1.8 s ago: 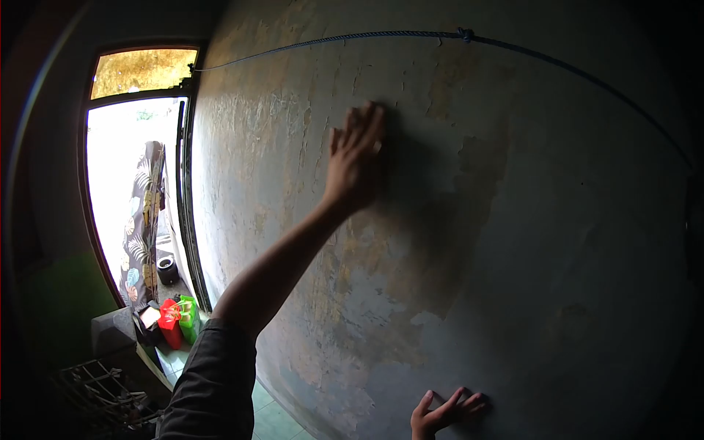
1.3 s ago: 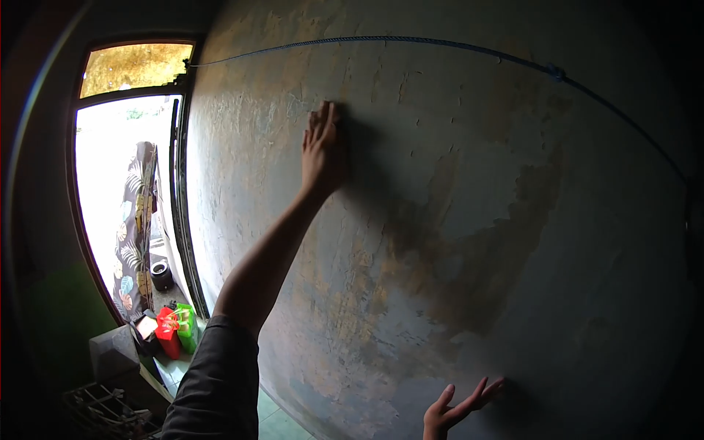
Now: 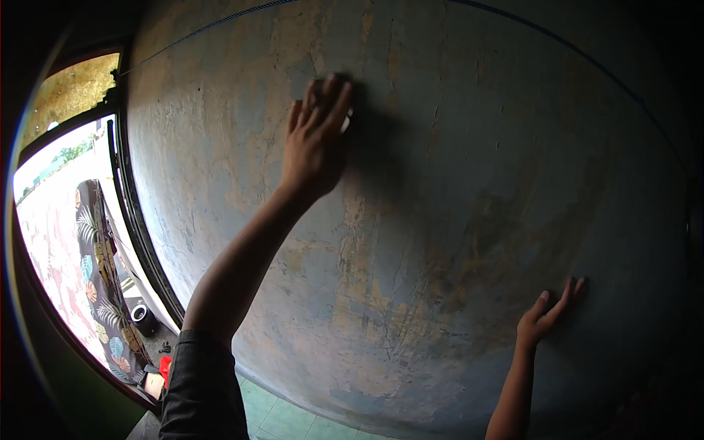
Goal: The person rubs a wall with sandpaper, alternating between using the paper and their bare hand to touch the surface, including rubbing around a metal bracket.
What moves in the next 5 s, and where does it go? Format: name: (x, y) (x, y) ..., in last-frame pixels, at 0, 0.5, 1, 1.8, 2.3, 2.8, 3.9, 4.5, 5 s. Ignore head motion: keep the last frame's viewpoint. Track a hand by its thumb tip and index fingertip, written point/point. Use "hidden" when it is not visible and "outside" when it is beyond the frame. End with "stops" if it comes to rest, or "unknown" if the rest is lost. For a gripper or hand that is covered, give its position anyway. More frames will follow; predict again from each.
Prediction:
small piece of sandpaper: (337, 110) (332, 119) (392, 180) (373, 149) (357, 144) (381, 157) (519, 192) (547, 238) (560, 276)
left hand: (361, 137)/(361, 96) (356, 147)/(358, 104) (377, 184)/(388, 139) (378, 167)/(368, 125) (369, 159)/(363, 119) (376, 172)/(381, 127) (532, 214)/(535, 178) (547, 243)/(563, 213) (550, 271)/(579, 255)

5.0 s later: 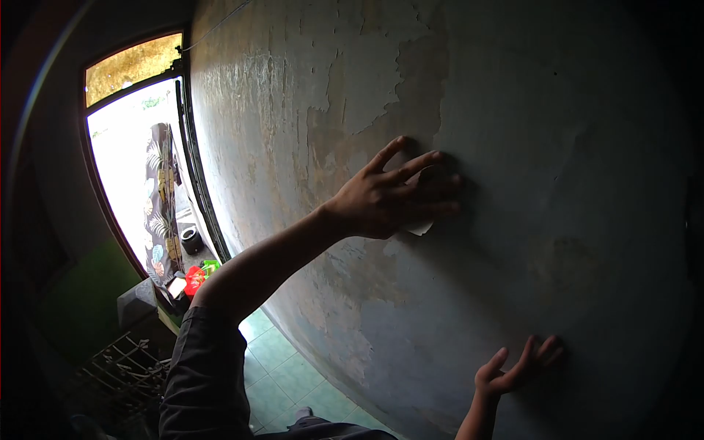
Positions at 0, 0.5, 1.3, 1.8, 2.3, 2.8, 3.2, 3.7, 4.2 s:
small piece of sandpaper: (424, 211) (410, 213) (366, 147) (359, 196) (320, 128) (293, 116) (293, 93) (298, 85) (349, 126)
left hand: (419, 205)/(453, 187) (404, 216)/(437, 200) (366, 144)/(383, 125) (360, 190)/(381, 184) (329, 140)/(334, 110) (321, 134)/(321, 103) (320, 111)/(314, 78) (329, 107)/(326, 71) (349, 150)/(361, 110)
right hand: (511, 349)/(537, 334) (510, 351)/(537, 337) (485, 322)/(538, 329) (457, 301)/(514, 307) (420, 268)/(478, 276) (420, 273)/(476, 278) (413, 275)/(462, 274) (414, 280)/(458, 275) unknown

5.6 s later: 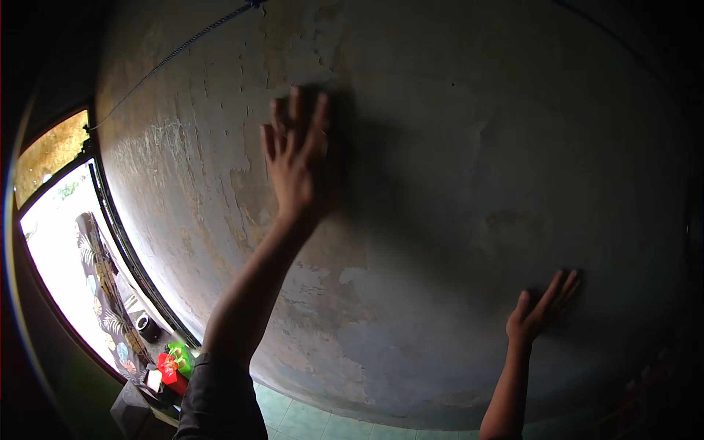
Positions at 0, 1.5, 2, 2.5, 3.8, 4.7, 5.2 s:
small piece of sandpaper: (310, 130) (466, 186) (408, 256) (421, 291) (305, 258) (306, 301) (344, 295)
left hand: (336, 139)/(325, 98) (455, 203)/(496, 179) (421, 258)/(437, 233) (424, 296)/(440, 275) (327, 267)/(324, 240) (311, 299)/(308, 273) (348, 288)/(358, 263)
right hand: (523, 293)/(560, 269) (529, 302)/(558, 279) (529, 304)/(557, 281) (524, 307)/(554, 285) (443, 344)/(478, 332) (417, 376)/(443, 365) (456, 359)/(493, 350)

